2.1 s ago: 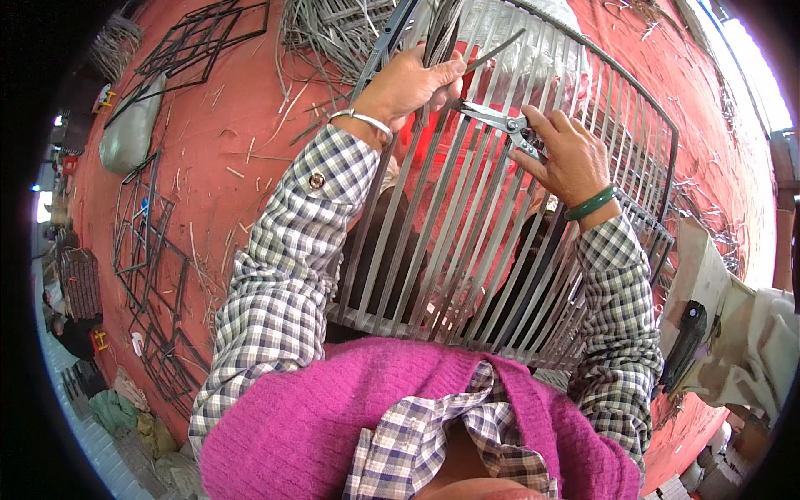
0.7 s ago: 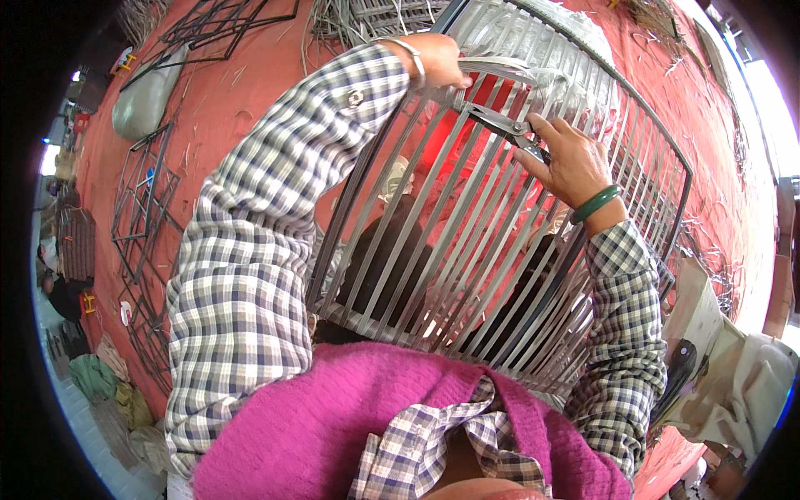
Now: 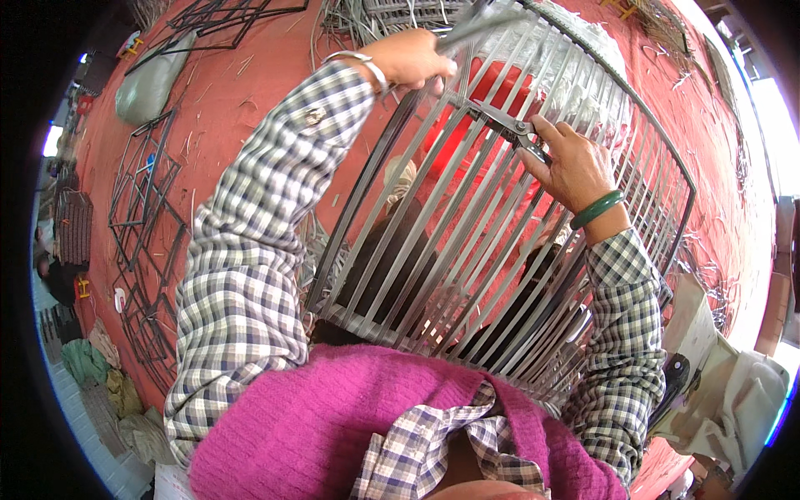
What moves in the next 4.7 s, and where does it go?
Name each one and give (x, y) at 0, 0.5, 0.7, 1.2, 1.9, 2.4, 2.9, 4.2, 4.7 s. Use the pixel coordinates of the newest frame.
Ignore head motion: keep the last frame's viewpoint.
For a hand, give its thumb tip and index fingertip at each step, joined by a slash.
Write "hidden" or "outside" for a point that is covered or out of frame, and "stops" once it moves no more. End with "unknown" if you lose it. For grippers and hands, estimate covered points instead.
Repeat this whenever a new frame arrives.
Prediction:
metal chair frame with gray wicker slats: (488, 206) (488, 206) (488, 206) (488, 206) (488, 206) (465, 228) (494, 231) (514, 246) (497, 265)
metal snips: (518, 130) (508, 120) (506, 117) (494, 98) (493, 107) (602, 188) (648, 270) (694, 375) (694, 375)
bunch of short gray wicker offcuts: (472, 30) (480, 43) (462, 18) (494, 53) (497, 52) (249, 169) hidden hidden hidden
left hand: (457, 68)/(437, 80) (466, 83)/(448, 87) (440, 61)/(424, 69) (452, 64)/(454, 60) (447, 71)/(445, 57) (260, 166)/(261, 175) (275, 221)/(264, 221) (360, 187)/(356, 170) (312, 188)/(309, 180)
right hand: (521, 154)/(538, 127) (506, 144)/(523, 110) (511, 140)/(529, 116) (503, 120)/(513, 91) (499, 130)/(512, 101) (603, 213)/(602, 187) (641, 280)/(642, 265) (604, 357)/(602, 355) (649, 359)/(659, 348)

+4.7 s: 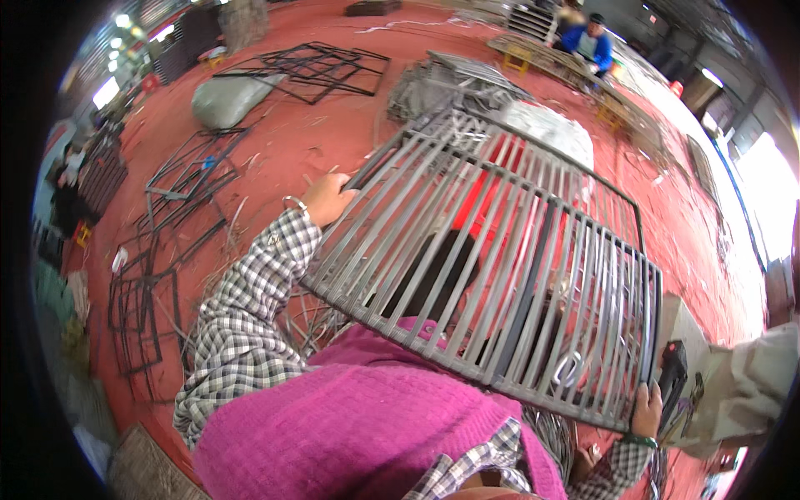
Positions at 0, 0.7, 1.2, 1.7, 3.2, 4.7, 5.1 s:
metal chair frame with gray wicker slats: (506, 256) (456, 290) (459, 269) (450, 298) (473, 336) (351, 263) (351, 263)
long gray wicker strip: hidden hidden hidden hidden hidden (341, 268) (348, 240)
left hand: (354, 194)/(351, 189) (328, 199)/(324, 203) (370, 191)/(369, 197) (327, 155)/(331, 166) (415, 322)/(412, 302) (360, 303)/(369, 319) (293, 218)/(300, 226)
right hand: (641, 389)/(649, 383) (617, 372)/(617, 370) (614, 343)/(614, 340) (629, 352)/(616, 356) (508, 487)/(512, 481) (349, 275)/(349, 278) (353, 238)/(358, 252)

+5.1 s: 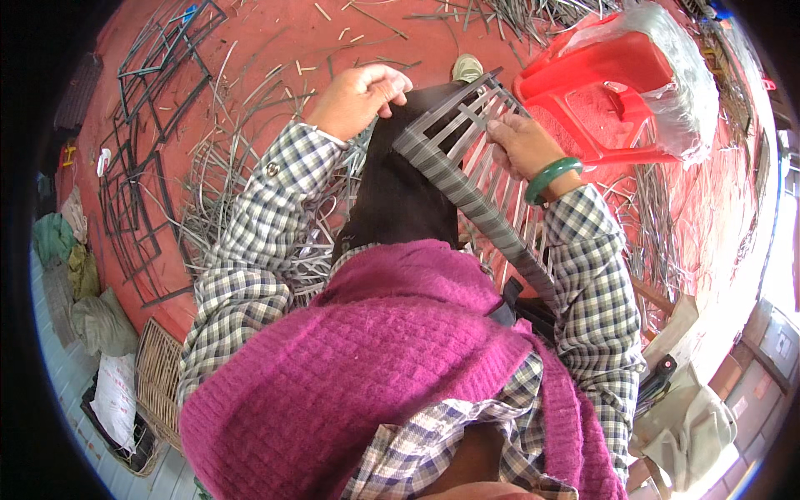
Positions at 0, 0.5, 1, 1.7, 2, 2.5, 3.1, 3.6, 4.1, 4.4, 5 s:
metal chair frame with gray wicker slats: (506, 187) (502, 172) (502, 177) (514, 174) (520, 170) (548, 185) (557, 192) (551, 197) (558, 205) (559, 212) (554, 198)
long gray wicker strip: (481, 121) (473, 120) (461, 122) (492, 141) (484, 124) (447, 118) (453, 128) (429, 130) (431, 124) (430, 124) (501, 199)
left hand: (401, 79)/(407, 86) (449, 83)/(446, 100) (443, 90)/(445, 102) (455, 122)/(455, 127) (469, 108)/(461, 106) (419, 89)/(438, 90) (424, 74)/(411, 107) (415, 99)/(419, 97) (402, 84)/(412, 109) (390, 74)/(389, 95) (462, 147)/(489, 126)
right hand: (491, 123)/(492, 142) (480, 133)/(482, 140) (474, 134)/(469, 132) (505, 135)/(507, 160) (496, 123)/(489, 144) (487, 141)/(494, 153) (469, 161)/(485, 173) (459, 179)/(473, 185) (458, 177)/(476, 187) (460, 178)/(474, 185) (531, 242)/(535, 237)

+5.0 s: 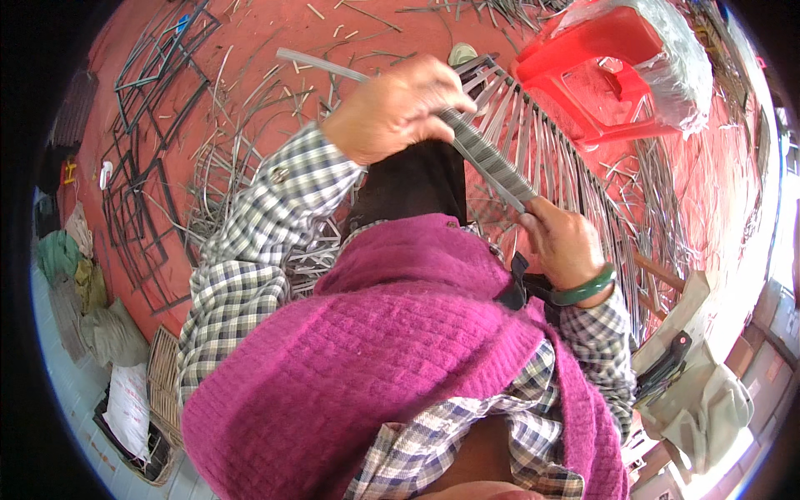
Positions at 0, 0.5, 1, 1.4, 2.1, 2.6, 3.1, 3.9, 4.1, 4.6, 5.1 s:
metal chair frame with gray wicker slats: (544, 175) (544, 158) (548, 166) (549, 182) (542, 175) (565, 166) (569, 182) (571, 170) (569, 167) (568, 173) (579, 181)
long gray wicker strip: (488, 177) (536, 83) (487, 108) (507, 115) (492, 121) (513, 150) (522, 175) (530, 137) (520, 107) (531, 132) (576, 175)
left hand: (439, 126)/(462, 101) (476, 123)/(461, 111) (474, 115)/(466, 111) (487, 121)/(481, 116) (484, 112)/(475, 110) (481, 133)/(479, 120) (481, 144)/(498, 129) (524, 160)/(520, 144) (516, 158)/(505, 147) (517, 163)/(507, 149) (521, 176)/(528, 162)
right hand: (521, 220)/(526, 214) (558, 120)/(562, 117) (482, 113)/(484, 117) (515, 113)/(505, 108) (487, 133)/(485, 132) (525, 181)/(528, 179) (541, 209)/(546, 211) (525, 134)/(524, 139) (503, 135)/(507, 139) (535, 129)/(532, 133) (581, 214)/(576, 195)

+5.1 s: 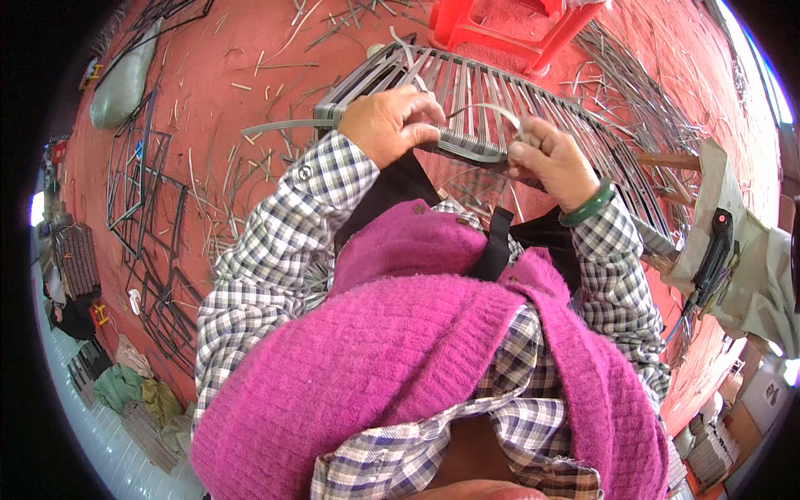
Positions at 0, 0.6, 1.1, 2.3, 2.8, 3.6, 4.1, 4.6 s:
metal chair frame with gray wicker slats: (494, 110) (492, 120) (484, 118) (499, 111) (497, 111) (511, 124) (516, 127) (519, 116)
long gray wicker strip: (488, 106) (491, 101) (460, 98) (520, 115) (492, 114) (526, 168) (526, 188) (540, 130)
left hand: (433, 137)/(433, 121) (466, 131)/(452, 135) (451, 125)/(442, 131) (492, 163)/(496, 145) (496, 147)/(493, 146) (495, 165)/(488, 149) (497, 171)/(490, 157) (526, 181)/(525, 165)
right hand: (514, 140)/(504, 125) (520, 78)/(509, 76) (456, 108)/(461, 122) (522, 111)/(506, 112) (487, 126)/(498, 97) (556, 169)/(538, 150) (547, 195)/(535, 185) (549, 128)/(538, 126)

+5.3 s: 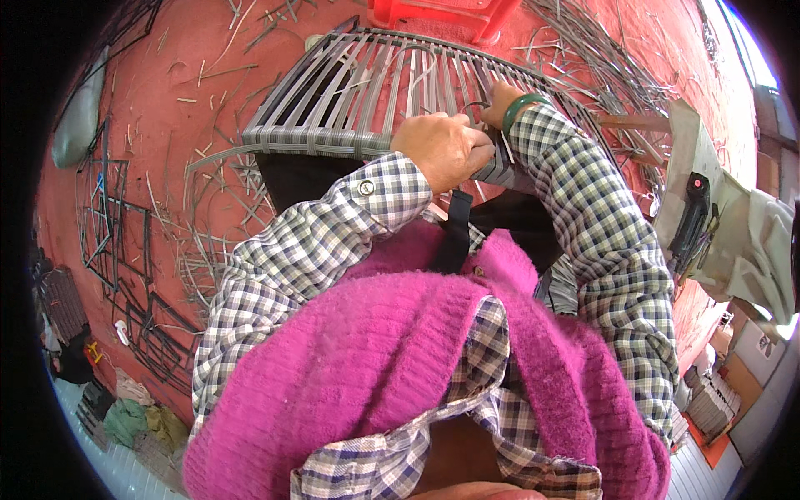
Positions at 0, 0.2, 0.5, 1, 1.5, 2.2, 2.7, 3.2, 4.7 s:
metal chair frame with gray wicker slats: (450, 90) (452, 87) (450, 90) (461, 101) (472, 102) (482, 100) (484, 95) (477, 99) (496, 103)
long gray wicker strip: (478, 110) (485, 105) (505, 128) (498, 150) (571, 187) (559, 111) (517, 126) (545, 188) (539, 147)
left hand: (484, 152)/(479, 149) (492, 147)/(481, 136) (492, 156)/(478, 140) (473, 172)/(474, 129) (489, 169)/(497, 148) (513, 169)/(511, 151) (520, 174)/(527, 146) (507, 173)/(514, 135) (533, 180)/(521, 161)
right hand: (480, 116)/(494, 103) (489, 117)/(506, 110) (503, 116)/(497, 119) (519, 169)/(509, 188) (717, 207)/(705, 192) (533, 113)/(524, 111) (507, 126)/(509, 101) (582, 191)/(570, 166) (541, 121)/(540, 116)

